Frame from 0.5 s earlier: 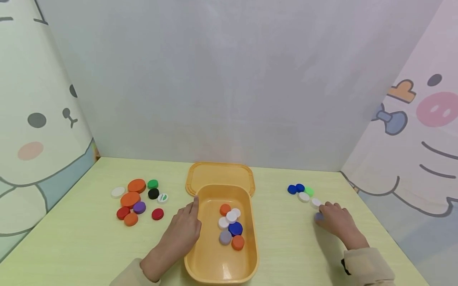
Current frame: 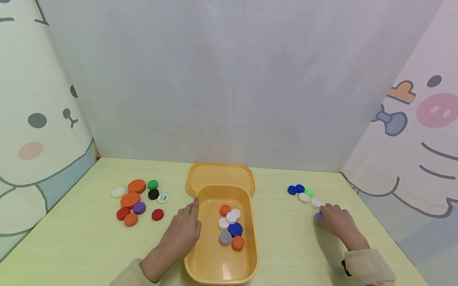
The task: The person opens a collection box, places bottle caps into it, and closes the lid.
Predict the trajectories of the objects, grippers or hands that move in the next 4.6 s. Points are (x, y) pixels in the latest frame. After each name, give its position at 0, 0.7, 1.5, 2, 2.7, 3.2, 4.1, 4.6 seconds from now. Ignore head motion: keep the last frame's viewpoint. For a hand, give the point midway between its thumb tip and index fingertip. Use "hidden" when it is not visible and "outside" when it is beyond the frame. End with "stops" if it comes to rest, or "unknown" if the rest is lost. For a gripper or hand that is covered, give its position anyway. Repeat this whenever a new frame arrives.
gray bottle cap: (319, 217) (302, 212) (272, 207) (251, 209) (226, 217) (216, 223) (213, 230) (214, 230)
right hand: (322, 222) (305, 218) (273, 213) (251, 214) (227, 223) (218, 228) (214, 234) (217, 229)

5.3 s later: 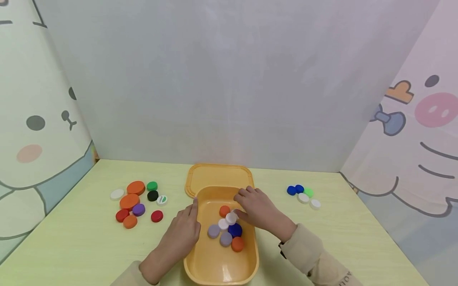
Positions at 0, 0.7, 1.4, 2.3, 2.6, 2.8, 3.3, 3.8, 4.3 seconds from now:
white bottle cap: (303, 198) (303, 198) (303, 198) (303, 198) (302, 197) (302, 197) (302, 197) (294, 193) (275, 191)
right hand: (235, 211) (268, 194) (295, 195) (308, 202) (308, 203) (308, 204) (308, 204) (298, 198) (279, 196)

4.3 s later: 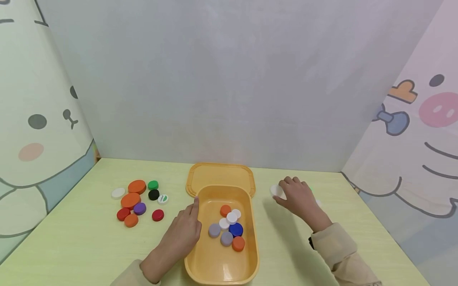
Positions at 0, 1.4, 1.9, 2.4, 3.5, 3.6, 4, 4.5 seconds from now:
white bottle cap: (276, 191) (222, 212) (217, 214) (215, 216) stops
right hand: (280, 196) (224, 218) (218, 220) (217, 220) (235, 206) (240, 203) (261, 197) (288, 196)

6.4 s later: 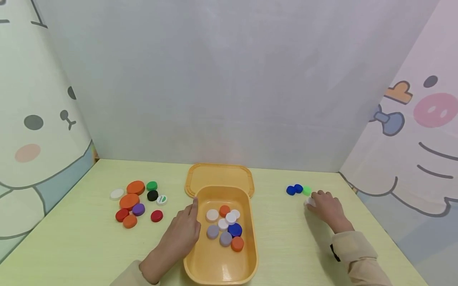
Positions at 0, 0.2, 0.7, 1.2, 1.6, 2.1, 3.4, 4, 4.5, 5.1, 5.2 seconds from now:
small white bottle cap: (311, 202) (306, 201) (286, 196) (266, 196) (253, 196) (239, 199) (232, 203) stops
right hand: (314, 206) (308, 205) (288, 201) (267, 201) (253, 202) (240, 204) (232, 208) (233, 208) (232, 207) (248, 195) (252, 193)

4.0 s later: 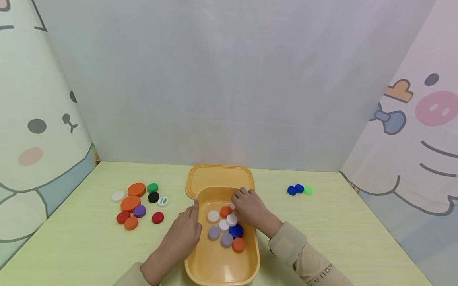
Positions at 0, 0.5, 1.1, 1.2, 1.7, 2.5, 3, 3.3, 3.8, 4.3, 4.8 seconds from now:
right hand: (234, 209) (233, 208) (248, 195) (252, 194) (276, 190) (297, 193) (296, 192) (295, 192) (295, 192) (294, 192) (289, 192)

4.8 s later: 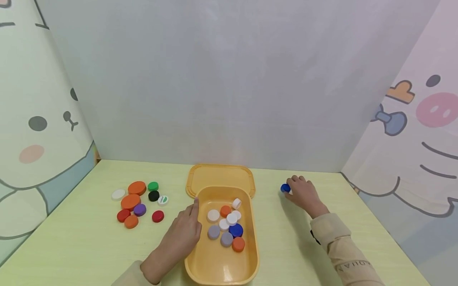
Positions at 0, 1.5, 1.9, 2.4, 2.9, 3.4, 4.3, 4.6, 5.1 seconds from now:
blue bottle cap: (286, 188) (234, 198) (223, 205) (219, 207) (220, 205) (225, 204) stops
right hand: (289, 192) (236, 203) (223, 209) (219, 209) (220, 207) (227, 199) (283, 185) (295, 187) (302, 190)

